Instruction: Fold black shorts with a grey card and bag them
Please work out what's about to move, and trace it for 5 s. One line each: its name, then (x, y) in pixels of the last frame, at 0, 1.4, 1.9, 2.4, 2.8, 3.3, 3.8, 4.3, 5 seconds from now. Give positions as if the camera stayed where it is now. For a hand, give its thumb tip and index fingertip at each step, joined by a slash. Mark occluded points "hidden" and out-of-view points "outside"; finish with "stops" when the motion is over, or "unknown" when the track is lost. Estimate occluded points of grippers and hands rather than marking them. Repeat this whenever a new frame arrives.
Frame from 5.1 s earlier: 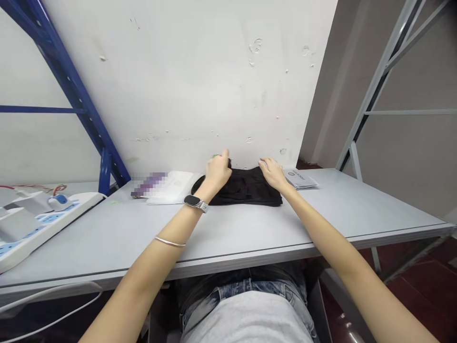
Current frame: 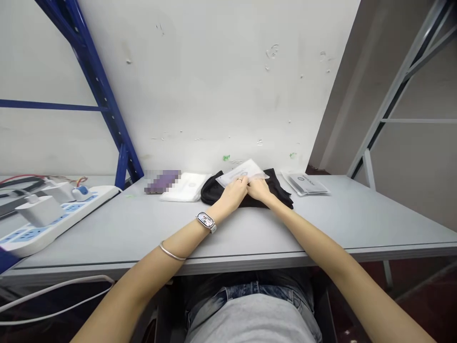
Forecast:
frosted plastic bag with logo: (241, 173) (235, 178) (244, 180) (251, 183) (248, 184) (246, 182) (244, 178) (242, 180) (241, 185)
left hand: (243, 187)/(248, 184) (238, 186)/(243, 186) (241, 181)/(245, 184) (244, 193)/(241, 195) (236, 192)/(234, 194) (235, 186)/(231, 193) (217, 174)/(221, 180) (226, 170)/(230, 169) (238, 185)/(237, 178)

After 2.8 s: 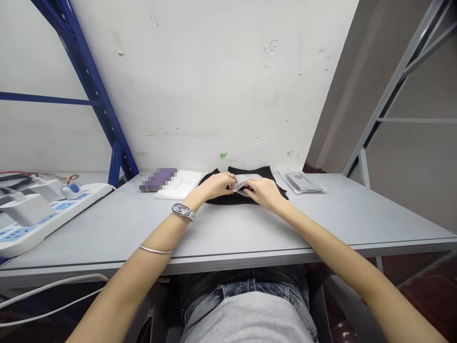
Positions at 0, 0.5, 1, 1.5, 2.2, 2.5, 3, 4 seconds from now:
left hand: (232, 190)/(230, 192) (231, 184)/(228, 192) (214, 172)/(217, 178) (222, 168)/(226, 167) (234, 183)/(234, 176) (232, 182)/(227, 174) (233, 181)/(230, 172) (236, 185)/(235, 177)
right hand: (245, 190)/(242, 187) (245, 183)/(243, 188) (266, 178)/(263, 180) (247, 170)/(245, 161) (237, 182)/(239, 176) (246, 181)/(254, 176) (255, 169)/(253, 171) unknown

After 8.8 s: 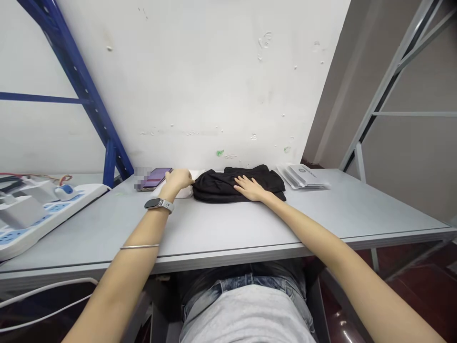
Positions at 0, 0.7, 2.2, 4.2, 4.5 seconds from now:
black shorts: (236, 184) (251, 173) (245, 178) (221, 184) (214, 185)
left hand: (194, 180)/(190, 185) (247, 154)/(246, 160) (240, 168)/(242, 167) (209, 176)/(205, 172) (194, 182)/(190, 183)

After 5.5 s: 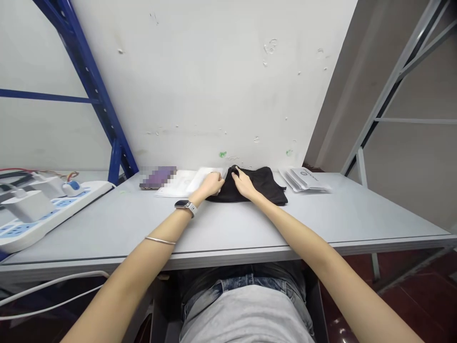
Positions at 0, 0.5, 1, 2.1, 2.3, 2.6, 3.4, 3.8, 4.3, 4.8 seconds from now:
black shorts: (224, 185) (228, 184) (233, 185) (236, 186) (236, 185) (237, 187) (240, 188) (239, 187) (243, 189) hidden
frosted plastic bag with logo: (205, 180) (207, 179) (215, 181) (226, 173) (225, 175) (224, 176) (237, 180) (238, 177) (244, 181) (250, 179)
left hand: (220, 180)/(221, 184) (221, 175)/(222, 179) (232, 176)/(235, 180) (237, 178)/(238, 182) (233, 177)/(233, 180) (233, 178)/(233, 182) (238, 182)/(238, 186) (237, 188)/(237, 187) (230, 193)/(228, 195) (230, 191)/(230, 196)

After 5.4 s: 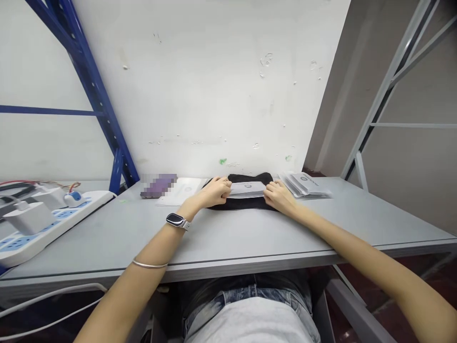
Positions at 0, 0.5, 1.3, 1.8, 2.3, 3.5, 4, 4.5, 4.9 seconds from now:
frosted plastic bag with logo: (247, 190) (245, 191) (241, 194) (241, 195) (247, 196) (311, 177) (308, 177) (304, 177) (301, 176)
left hand: (222, 197)/(222, 200) (241, 184)/(240, 180) (243, 193)/(239, 186) (243, 194)/(239, 186) (245, 194)/(242, 186) (239, 196)/(240, 190) unknown
right hand: (266, 193)/(266, 200) (251, 183)/(247, 176) (242, 193)/(240, 185) (242, 194)/(241, 185) (248, 188)/(248, 182) (318, 177)/(320, 179) (315, 178)/(317, 176) (312, 178)/(314, 174) (307, 168)/(307, 165)

